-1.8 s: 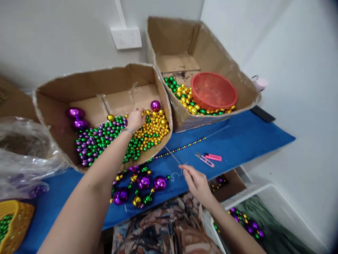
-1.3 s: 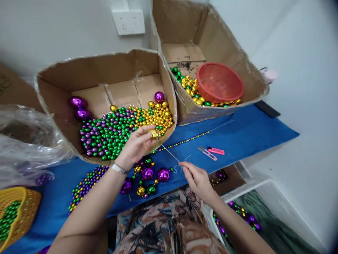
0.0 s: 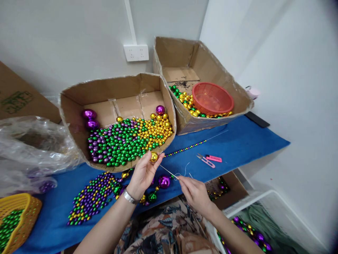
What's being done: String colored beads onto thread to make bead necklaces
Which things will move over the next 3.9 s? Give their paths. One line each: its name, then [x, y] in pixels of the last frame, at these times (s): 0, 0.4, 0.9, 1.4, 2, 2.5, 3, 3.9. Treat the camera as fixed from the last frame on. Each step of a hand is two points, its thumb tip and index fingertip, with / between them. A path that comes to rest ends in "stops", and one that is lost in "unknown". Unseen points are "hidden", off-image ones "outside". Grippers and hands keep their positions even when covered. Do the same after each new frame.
long beading needle: [170, 172] [172, 171] [169, 170] [168, 161] [170, 162] hidden hidden [174, 159]
medium gold bead: [154, 157] [163, 162] [164, 163] [174, 168] [176, 168] hidden hidden [180, 166]
left hand: [151, 151]/[152, 154] [163, 161]/[161, 155] [165, 164]/[163, 158] [157, 158]/[157, 153] [152, 160]/[153, 156] unknown
right hand: [182, 183]/[176, 179] [180, 181]/[174, 176] [178, 180]/[171, 173] [181, 176]/[176, 174] [182, 176]/[177, 174] unknown

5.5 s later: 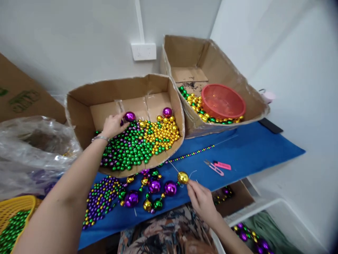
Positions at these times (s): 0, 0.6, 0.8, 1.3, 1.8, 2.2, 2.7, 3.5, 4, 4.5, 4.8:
long beading needle: [177, 171] [181, 166] [180, 167] [181, 169] [184, 169] [181, 168] [179, 169] [174, 169] [179, 167] [184, 173] [186, 163]
medium gold bead: [183, 178] [187, 173] [187, 175] [187, 175] [190, 175] [186, 175] [185, 176] [180, 175] [184, 171] [186, 175] [192, 181]
small purple bead: hidden hidden hidden hidden hidden hidden hidden [163, 156] [175, 163] [184, 172] hidden
right hand: [189, 187]/[183, 182] [194, 183]/[189, 179] [193, 184]/[188, 181] [194, 185]/[190, 182] [196, 184]/[192, 182] [194, 184]/[189, 181] [192, 185]/[187, 181] [189, 183]/[183, 181] [192, 179]/[187, 175] [193, 180]/[190, 179] [197, 174]/[191, 169]

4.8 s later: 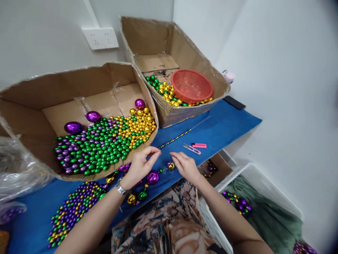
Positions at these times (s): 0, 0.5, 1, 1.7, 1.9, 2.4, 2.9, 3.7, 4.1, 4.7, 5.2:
long beading needle: [160, 150] [164, 145] [219, 115] [186, 131] [184, 132] [182, 131] [184, 128] [164, 138] [165, 141] [162, 139] [166, 138]
chunky bead strand on thread: [139, 185] [139, 185] [143, 184] [137, 178] stops
medium green bead: hidden hidden hidden hidden hidden hidden [187, 85] [149, 114] [151, 122] [168, 142] [172, 142]
left hand: [159, 154]/[160, 153] [173, 165]/[174, 160] [164, 161]/[167, 162] [180, 91]/[181, 92] [184, 104]/[188, 104] [179, 107]/[183, 108] [184, 94]/[186, 93] [148, 114]/[149, 113] [155, 129]/[152, 120] [146, 130]/[149, 127] [140, 134]/[142, 134]
right hand: [174, 159]/[169, 155] [171, 155]/[167, 157] [209, 138]/[204, 134] [191, 145]/[185, 142] [191, 144]/[185, 142] [188, 142]/[182, 141] [189, 144]/[183, 141] [175, 152]/[168, 149] [175, 153]/[169, 149] [174, 151]/[170, 151] [178, 152]/[174, 152]

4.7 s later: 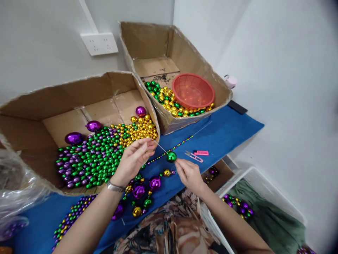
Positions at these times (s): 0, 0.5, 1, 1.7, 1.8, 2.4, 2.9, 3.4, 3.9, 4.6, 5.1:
long beading needle: [164, 150] [168, 150] [167, 151] [163, 156] [163, 156] [170, 159] [170, 153] [174, 139] [192, 136] [157, 153] [158, 155]
chunky bead strand on thread: [138, 195] [138, 195] [138, 195] [138, 195] [138, 195] [138, 195] [138, 195] [142, 194] [146, 195] [140, 195] [140, 195]
large purple bead: [93, 126] [93, 126] [93, 126] [93, 126] [93, 126] [93, 126] [93, 126] [93, 126] [93, 126] [127, 136] [138, 145]
medium green bead: [171, 157] [175, 157] [174, 157] [170, 161] [170, 161] [171, 162] [171, 167] [171, 167] [171, 167] hidden hidden
small gold bead: hidden hidden hidden [149, 145] [149, 145] [164, 156] [176, 164] [176, 164] [176, 164] hidden hidden
left hand: [148, 145]/[151, 140] [142, 145]/[143, 144] [147, 150]/[149, 148] [149, 145]/[151, 142] [149, 145]/[151, 142] [170, 158]/[172, 157] [164, 150]/[168, 148] [165, 163]/[167, 155] [163, 161]/[166, 154] [125, 134]/[126, 125] [138, 145]/[138, 137]
right hand: [176, 163]/[172, 164] [181, 164]/[177, 165] [180, 165]/[176, 165] [176, 168]/[173, 167] [177, 168]/[173, 167] [177, 162]/[175, 160] [179, 158]/[174, 158] [178, 159]/[172, 155] [192, 154]/[186, 149] [173, 164]/[167, 161] [173, 164]/[167, 162]

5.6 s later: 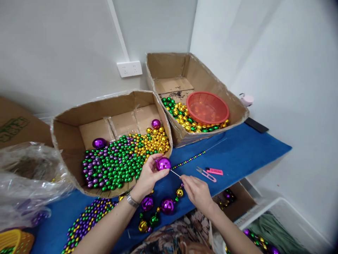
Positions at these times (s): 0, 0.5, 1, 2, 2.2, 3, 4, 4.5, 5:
long beading needle: [174, 173] [167, 167] [167, 166] [169, 165] [171, 164] [176, 159] [169, 169] [168, 168] [169, 163]
large purple bead: [163, 165] [175, 172] [176, 173] [175, 169] [175, 172] [181, 183] stops
medium gold bead: hidden hidden hidden hidden hidden hidden [150, 153] [157, 160] [175, 169]
left hand: [168, 169]/[162, 156] [158, 163]/[158, 154] [143, 153]/[144, 154] [168, 162]/[167, 159] [170, 165]/[170, 164] [164, 149]/[166, 147] [144, 149]/[154, 150] [152, 156]/[159, 155] [142, 147]/[143, 145]
right hand: [185, 181]/[179, 178] [185, 181]/[180, 180] [185, 180]/[180, 179] [183, 176]/[180, 175] [183, 176]/[180, 176] [180, 172]/[176, 172] [180, 176]/[176, 176] [179, 176]/[175, 176] [182, 174]/[179, 175]

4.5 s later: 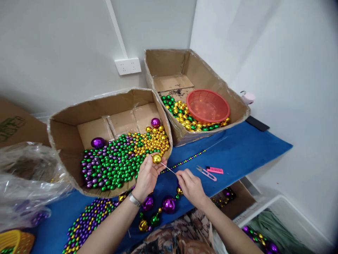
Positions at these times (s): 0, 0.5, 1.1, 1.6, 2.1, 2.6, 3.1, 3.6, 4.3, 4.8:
long beading needle: [168, 168] [169, 163] [168, 163] [169, 162] [169, 163] [169, 164] [166, 164] [164, 165] [176, 163] [183, 164]
chunky bead strand on thread: [148, 207] [148, 207] [148, 207] [148, 207] [148, 207] [148, 207] [148, 207] [148, 207] [157, 206] [157, 208]
medium gold bead: [157, 159] [175, 169] [175, 169] [176, 168] [175, 169] [175, 170] [172, 169] [171, 170] [178, 165] [181, 172]
small purple bead: hidden hidden hidden hidden hidden hidden [142, 141] [152, 154] hidden hidden
left hand: [152, 156]/[159, 155] [141, 147]/[142, 144] [135, 144]/[138, 143] [158, 153]/[160, 152] [129, 140]/[131, 138] [130, 139]/[130, 139] [140, 142]/[141, 139] [152, 155]/[153, 153] [176, 161]/[177, 159] [181, 167]/[183, 166]
right hand: [179, 176]/[176, 176] [183, 174]/[179, 174] [183, 174]/[179, 174] [183, 174]/[180, 174] [183, 174]/[180, 174] [183, 175]/[179, 175] [180, 175]/[177, 175] [179, 175]/[176, 176] [181, 168]/[180, 170] [185, 169]/[182, 162]

